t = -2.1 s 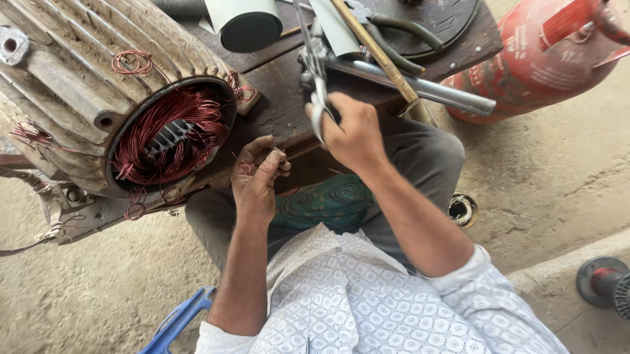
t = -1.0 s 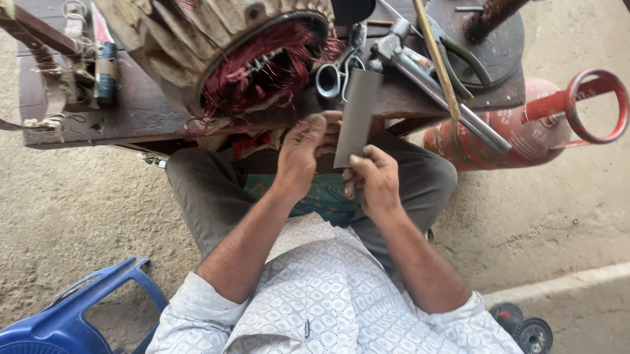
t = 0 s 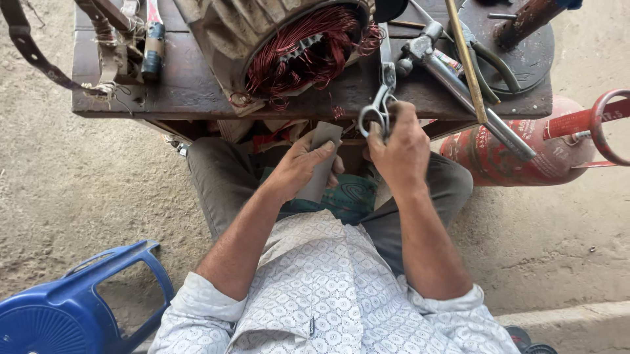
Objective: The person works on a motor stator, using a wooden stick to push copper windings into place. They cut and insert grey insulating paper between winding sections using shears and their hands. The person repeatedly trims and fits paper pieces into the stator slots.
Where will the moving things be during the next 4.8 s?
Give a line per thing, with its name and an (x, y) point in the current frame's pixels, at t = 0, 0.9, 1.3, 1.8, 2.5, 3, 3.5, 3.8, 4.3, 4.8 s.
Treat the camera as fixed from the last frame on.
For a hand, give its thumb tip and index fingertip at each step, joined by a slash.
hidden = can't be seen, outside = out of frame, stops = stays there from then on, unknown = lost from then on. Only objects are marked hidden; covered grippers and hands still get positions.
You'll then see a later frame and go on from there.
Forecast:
large metal shears: (387, 79) (385, 211) (382, 216) (395, 202) (376, 173) (382, 193) (384, 203) (382, 197) (442, 69) (426, 46)
small grey paper strip: (320, 160) (339, 175) (338, 180) (326, 178) (336, 152) (358, 163) (367, 142) (361, 141) (312, 167) (288, 165)
left hand: (332, 140)/(339, 142) (361, 178)/(356, 183) (360, 186)/(355, 190) (350, 172)/(351, 172) (341, 148)/(344, 124) (364, 155)/(367, 138) (367, 125)/(365, 121) (363, 129)/(361, 126) (310, 170)/(316, 142) (279, 162)/(278, 144)
right hand: (373, 122)/(391, 110) (382, 251)/(389, 236) (382, 257)/(384, 246) (386, 232)/(392, 237) (366, 207)/(370, 195) (367, 228)/(371, 229) (370, 243)/(370, 225) (365, 232)/(372, 232) (429, 102)/(442, 110) (383, 100)/(386, 100)

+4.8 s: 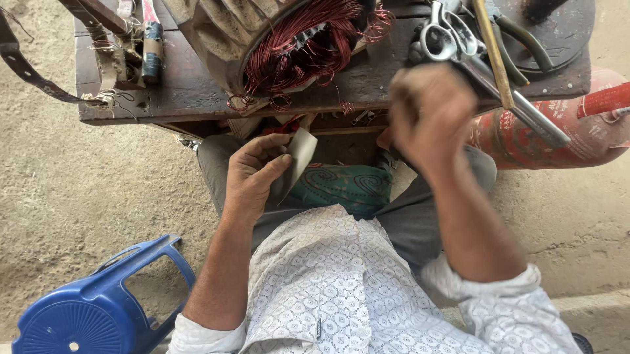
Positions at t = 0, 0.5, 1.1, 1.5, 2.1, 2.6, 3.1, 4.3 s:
small grey paper strip: (297, 160) (299, 146) (303, 116) (303, 111) (297, 110) (278, 114) (274, 106) (269, 107)
left hand: (288, 158)/(286, 139) (287, 146)/(281, 131) (287, 157)/(286, 130) (299, 159)/(284, 133) (292, 146)/(282, 137) (284, 140)/(252, 116) (267, 119)/(243, 105) (267, 117)/(248, 106)
right hand: (395, 87)/(399, 87) (311, 159)/(299, 137) (327, 113)/(313, 97) (321, 114)/(308, 87) (320, 103)/(305, 80) (302, 111)/(290, 85) (297, 104)/(292, 92) (287, 108)/(287, 99)

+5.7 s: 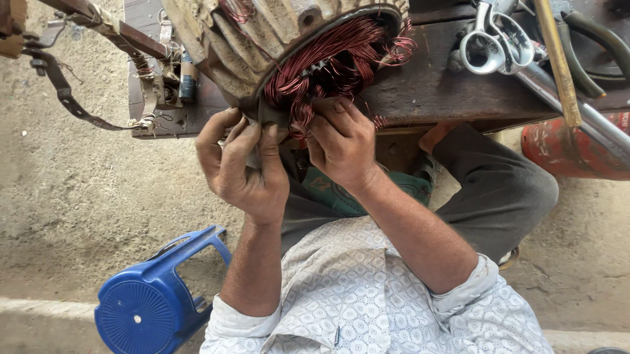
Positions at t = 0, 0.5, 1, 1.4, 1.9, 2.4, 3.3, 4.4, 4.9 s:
left hand: (271, 127)/(263, 127) (280, 126)/(271, 130) (285, 118)/(274, 125) (295, 100)/(286, 105) (293, 104)/(287, 106) (285, 102)/(274, 106) (278, 109)/(269, 118) (275, 111)/(267, 120) (272, 117)/(263, 127)
right hand: (303, 122)/(301, 114) (316, 118)/(308, 107) (326, 110)/(323, 101) (331, 87)/(332, 91) (331, 97)/(338, 98) (320, 104)/(317, 98) (318, 107)/(310, 98) (317, 111)/(311, 105) (315, 115)/(306, 104)

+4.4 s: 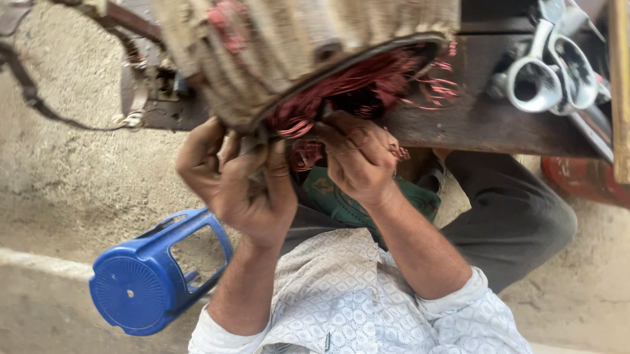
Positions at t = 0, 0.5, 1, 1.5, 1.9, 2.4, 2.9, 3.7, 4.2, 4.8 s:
small grey paper strip: hidden (260, 139) (263, 143) (263, 148) (274, 134) (317, 108) (309, 110) hidden hidden hidden
left hand: (278, 140)/(268, 148) (274, 149)/(262, 157) (285, 152)/(270, 151) (283, 150)/(274, 147) (282, 147)/(264, 131) (269, 138)/(254, 120) (261, 145)/(181, 106) (282, 143)/(195, 95) (294, 118)/(206, 87) (292, 138)/(204, 101)
right hand: (329, 133)/(323, 128) (326, 139)/(318, 130) (335, 142)/(325, 129) (338, 138)/(326, 122) (321, 136)/(314, 123) (311, 135)/(305, 119) (318, 129)/(312, 119) (320, 194)/(325, 188) (293, 216)/(295, 206) (350, 219)/(352, 208)

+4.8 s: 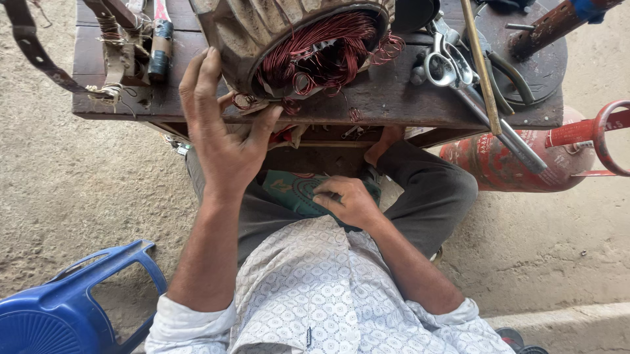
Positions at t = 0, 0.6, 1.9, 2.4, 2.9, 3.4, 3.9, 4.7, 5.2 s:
large metal shears: (443, 49) (443, 49) (443, 49) (443, 49) (443, 49) (443, 49) (451, 38) (429, 155) (441, 123)
rolled grey insulating paper sheet: (413, 14) (413, 14) (413, 14) (413, 14) outside (436, 12) outside (412, 6) (446, 41)
motor stator with copper windings: (295, 41) (295, 41) outside outside outside stops
left hand: (279, 106)/(213, 62) (214, 106)/(173, 69) unknown
right hand: (315, 199)/(315, 191) (324, 193)/(325, 185) (318, 47)/outside (385, 59)/(411, 8) (452, 11)/outside (426, 122)/(430, 104) (455, 62)/(460, 54) (415, 183)/(411, 198) (448, 135)/(424, 153)

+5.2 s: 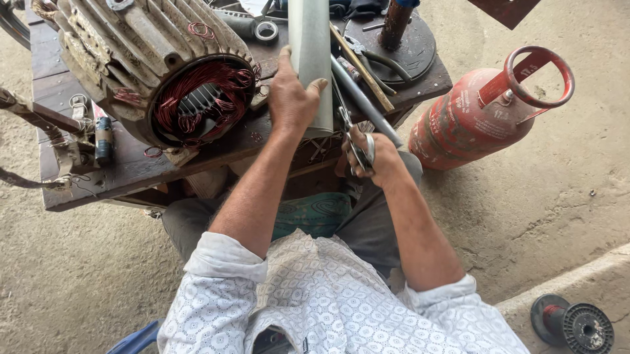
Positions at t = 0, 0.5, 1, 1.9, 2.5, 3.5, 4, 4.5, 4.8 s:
large metal shears: (345, 120) (373, 153) (347, 196) (339, 164) (337, 153) (337, 136) (328, 135) (333, 122) (333, 112)
rolled grey insulating paper sheet: (311, 59) (322, 67) (328, 76) (323, 88) (325, 90) (325, 82) (323, 89) (322, 78) (321, 68)
left hand: (327, 80)/(288, 49) (310, 68)/(308, 73) (314, 74)/(301, 59) (307, 90)/(291, 66) (311, 100)/(295, 74) (314, 79)/(298, 54) (309, 79)/(293, 59) (315, 80)/(300, 59) (314, 71)/(304, 52)
right hand: (355, 127)/(348, 149) (391, 177)/(359, 182) (369, 223)/(348, 229) (348, 188)/(336, 198) (351, 177)/(338, 195) (360, 148)/(332, 181) (343, 150)/(328, 179) (350, 129)/(329, 162) (356, 125)/(336, 157)

